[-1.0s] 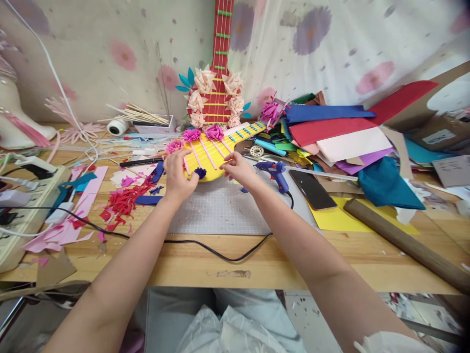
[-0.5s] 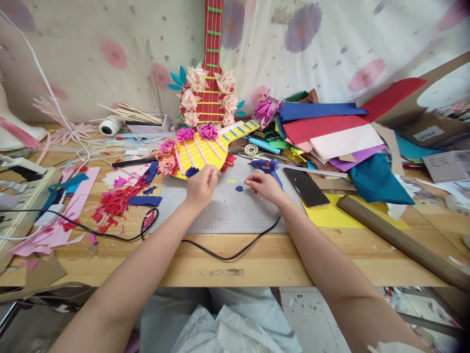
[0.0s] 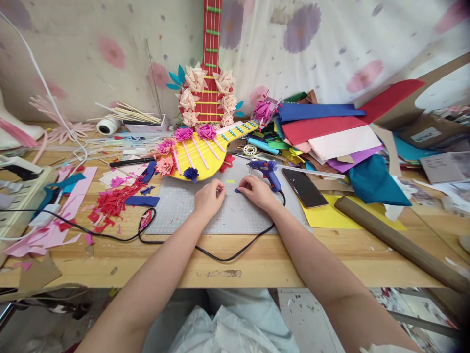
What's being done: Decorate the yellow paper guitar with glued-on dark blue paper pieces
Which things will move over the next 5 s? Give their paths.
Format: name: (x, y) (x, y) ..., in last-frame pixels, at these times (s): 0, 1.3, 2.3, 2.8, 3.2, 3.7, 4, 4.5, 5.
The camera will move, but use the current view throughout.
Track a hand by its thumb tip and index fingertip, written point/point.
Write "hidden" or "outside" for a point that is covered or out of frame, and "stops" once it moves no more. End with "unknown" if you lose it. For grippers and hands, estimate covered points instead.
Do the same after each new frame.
dark blue paper petal: (238, 190) (227, 186) stops
left hand: (223, 191)/(223, 189) (227, 184)/(225, 185) (231, 185)/(226, 185) (226, 187)/(227, 183) (228, 184)/(228, 179) stops
right hand: (238, 189)/(240, 188) (230, 185)/(231, 180) stops

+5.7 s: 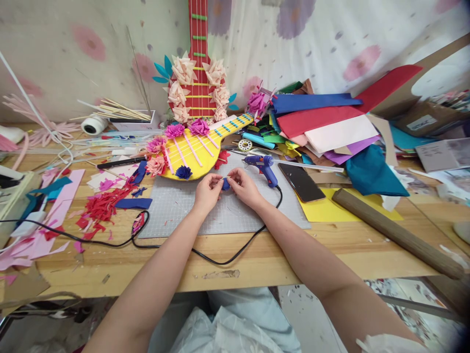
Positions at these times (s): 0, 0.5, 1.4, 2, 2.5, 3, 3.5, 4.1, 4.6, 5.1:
blue hot glue gun: (262, 164) (262, 164) (262, 164) (262, 164) (262, 164) (262, 164) (262, 164) (265, 160) (253, 176) (253, 176)
right hand: (227, 179)/(228, 178) (228, 179)/(230, 176) (232, 177)/(233, 175) (234, 174)/(236, 173) (234, 174)/(236, 173) (229, 178)/(229, 176) (262, 186)/(267, 187) (255, 169)/(258, 172) (245, 184)/(247, 184) (245, 185)/(244, 182)

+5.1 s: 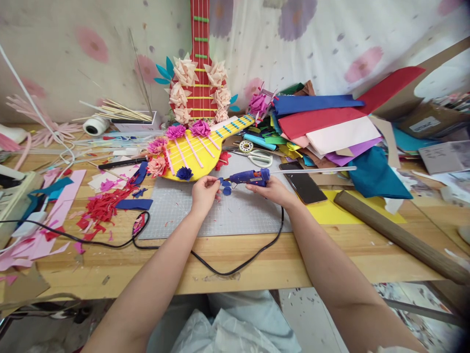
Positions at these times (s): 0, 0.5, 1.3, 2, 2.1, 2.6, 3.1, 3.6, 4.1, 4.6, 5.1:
blue hot glue gun: (254, 177) (255, 176) (255, 179) (261, 167) stops
dark blue paper petal: (222, 180) (223, 182) (223, 181) (220, 179) (216, 175) (191, 155) (203, 163) (209, 165) hidden hidden hidden
left hand: (223, 180)/(218, 181) (223, 181)/(219, 181) (222, 181)/(218, 180) (222, 180)/(217, 180) (217, 178)/(212, 178) (195, 157)/(188, 160) (205, 162)/(205, 166) (203, 169)/(196, 161) (187, 172)/(177, 146) (184, 173)/(174, 150) (184, 173)/(174, 151)
right hand: (246, 186)/(245, 183) (246, 185)/(244, 180) (247, 188)/(245, 182) (253, 174)/(263, 174) (254, 176)/(267, 172) (231, 180)/(238, 179) (204, 164)/(209, 167) (209, 162)/(214, 164) (201, 169)/(198, 163) (195, 170)/(189, 161) (192, 171)/(188, 163)

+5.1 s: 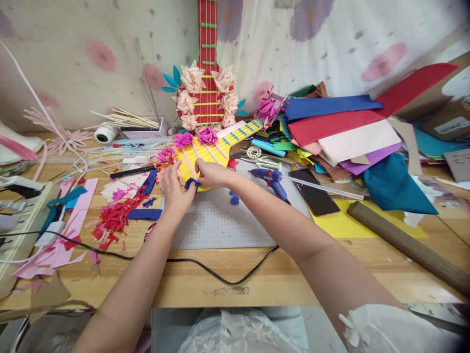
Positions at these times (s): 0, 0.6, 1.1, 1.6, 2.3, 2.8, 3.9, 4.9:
left hand: (192, 183)/(182, 162) (192, 183)/(182, 163) (192, 183)/(182, 163) (185, 180)/(177, 161) (189, 184)/(190, 166) (186, 191)/(191, 166) (195, 188)/(196, 170) (198, 190)/(193, 171)
right hand: (200, 181)/(196, 173) (202, 181)/(198, 173) (202, 184)/(197, 175) (202, 185)/(198, 175) (234, 187)/(228, 180) (239, 191)/(234, 183) (246, 189)/(243, 182) (264, 185)/(270, 187)

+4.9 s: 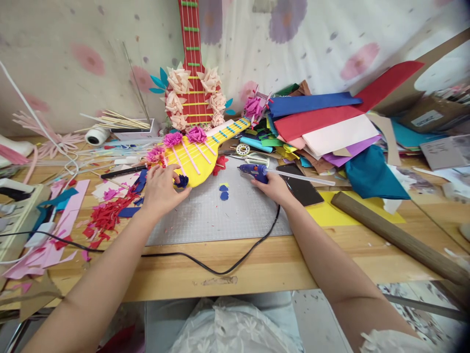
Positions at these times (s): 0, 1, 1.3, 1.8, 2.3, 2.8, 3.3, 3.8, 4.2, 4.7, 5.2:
blue hot glue gun: (256, 172) (236, 167) (230, 173) (225, 174) (225, 172) (229, 173) (227, 171) stops
dark blue paper flower: (181, 180) (182, 176) (191, 182) stops
left hand: (187, 186)/(182, 169) (179, 173)/(171, 170) (186, 181)/(184, 179) (187, 183)/(184, 180) stops
right hand: (252, 180)/(258, 183) (227, 176)/(228, 182) (223, 180)/(231, 189) (219, 182)/(228, 188) (218, 180)/(228, 186) (222, 180)/(234, 187) (221, 181)/(229, 184) stops

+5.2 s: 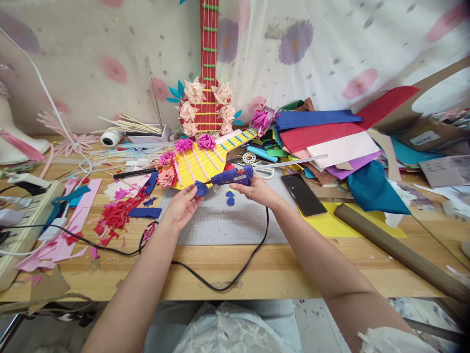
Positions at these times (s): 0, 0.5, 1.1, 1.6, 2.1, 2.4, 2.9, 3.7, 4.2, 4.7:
blue hot glue gun: (236, 176) (254, 175) (263, 177) (262, 177) (263, 176) (263, 177) (263, 177) (263, 177) (262, 177) (266, 175)
dark blue paper flower: (201, 189) (181, 177) (193, 183) stops
left hand: (197, 189)/(196, 184) (179, 178)/(171, 171) (189, 187)/(192, 180) (191, 187)/(194, 177) (192, 190)/(192, 174) (184, 181)/(189, 164) (189, 188)/(197, 169) (190, 186)/(196, 169) stops
right hand: (228, 186)/(236, 189) (249, 180)/(247, 190) (259, 180)/(257, 189) (258, 180)/(256, 190) (258, 180)/(256, 189) (259, 180)/(256, 189) (259, 181)/(255, 189) (259, 180)/(255, 189) (259, 180)/(254, 190) (258, 178)/(261, 181)

